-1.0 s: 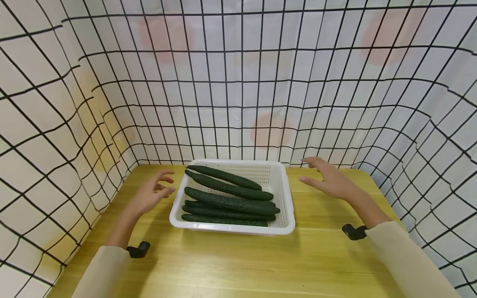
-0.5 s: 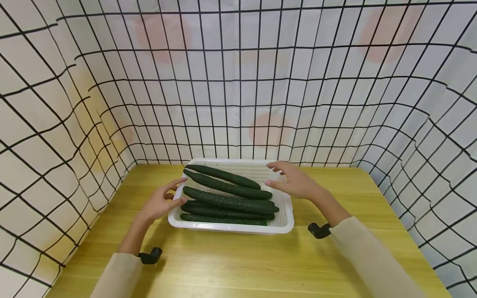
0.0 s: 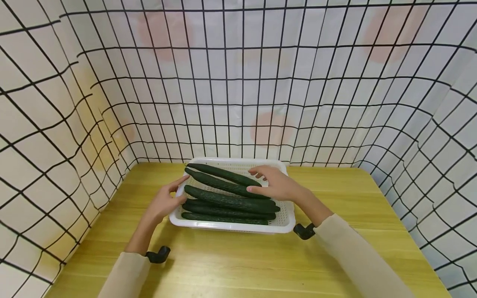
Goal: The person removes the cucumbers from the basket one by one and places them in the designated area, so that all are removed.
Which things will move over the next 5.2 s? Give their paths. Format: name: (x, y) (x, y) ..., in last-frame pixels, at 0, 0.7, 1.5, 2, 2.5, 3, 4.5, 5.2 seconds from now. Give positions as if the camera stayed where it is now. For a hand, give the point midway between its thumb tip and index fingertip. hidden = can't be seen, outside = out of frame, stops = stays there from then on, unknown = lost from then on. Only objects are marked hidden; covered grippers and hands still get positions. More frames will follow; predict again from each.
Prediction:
long dark green cucumber: (231, 201) (229, 201) (229, 194) (235, 184) (271, 175) (307, 174) (331, 187) (331, 189)
right hand: (252, 180) (239, 202) (239, 195) (245, 182) (278, 176) (310, 173) (331, 186) (322, 174)

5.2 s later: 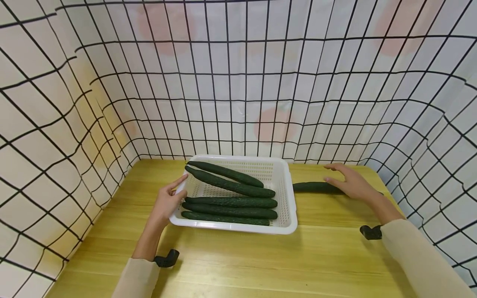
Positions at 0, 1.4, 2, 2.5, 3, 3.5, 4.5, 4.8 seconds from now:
long dark green cucumber: (230, 185) (230, 185) (230, 185) (229, 185) (230, 185) (231, 177) (269, 163) (285, 165)
right hand: (328, 172) (248, 155) (239, 173) (237, 186) (234, 186) (234, 177) (271, 163) (288, 165)

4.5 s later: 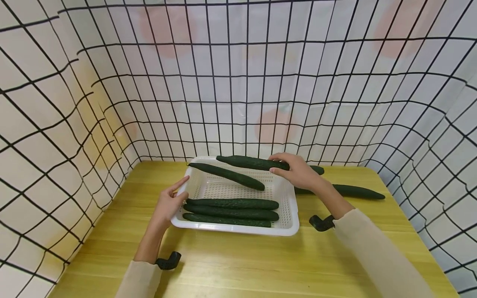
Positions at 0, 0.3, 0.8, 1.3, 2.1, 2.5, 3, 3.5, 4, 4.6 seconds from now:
long dark green cucumber: (270, 165) (286, 166) (317, 173) (338, 181) (346, 197) (342, 199) (342, 198) (341, 208) stops
right hand: (272, 164) (289, 166) (318, 171) (337, 180) (340, 197) (335, 198) (335, 197) (335, 193) (319, 175) (280, 158)

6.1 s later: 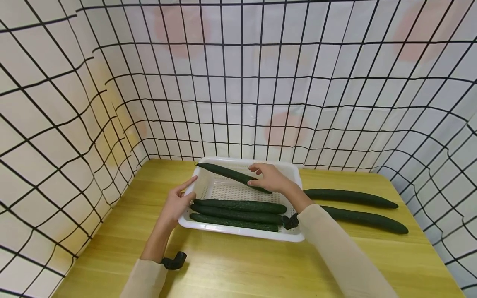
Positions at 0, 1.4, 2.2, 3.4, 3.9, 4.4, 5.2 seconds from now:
dark green cucumber: (235, 175) (238, 181) (243, 164) (289, 174) (317, 182) (346, 194) (347, 217)
right hand: (251, 175) (249, 187) (257, 167) (310, 177) (338, 185) (366, 198) (363, 222)

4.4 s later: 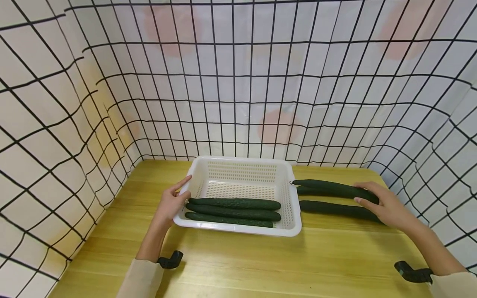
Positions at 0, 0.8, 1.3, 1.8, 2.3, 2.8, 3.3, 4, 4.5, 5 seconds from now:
dark green cucumber: (337, 189) (339, 212) (340, 210) (340, 211) (342, 212) (345, 215) stops
right hand: (356, 192) (354, 215) (350, 210) (349, 213) (350, 209) (332, 185) (296, 176) (263, 184) (249, 193) (247, 200)

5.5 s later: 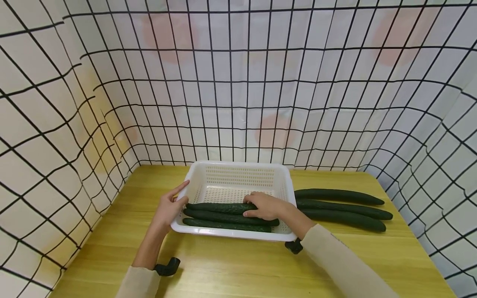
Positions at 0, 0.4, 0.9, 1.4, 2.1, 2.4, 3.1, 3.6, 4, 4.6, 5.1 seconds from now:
dark green cucumber: (233, 208) (232, 204) (233, 202) (237, 195) (257, 187) (269, 191) (305, 194) (336, 200) (349, 207) (346, 222) (346, 226)
right hand: (246, 208) (246, 204) (246, 201) (248, 194) (269, 188) (281, 191) (317, 195) (349, 203) (362, 210) (358, 224) (356, 229)

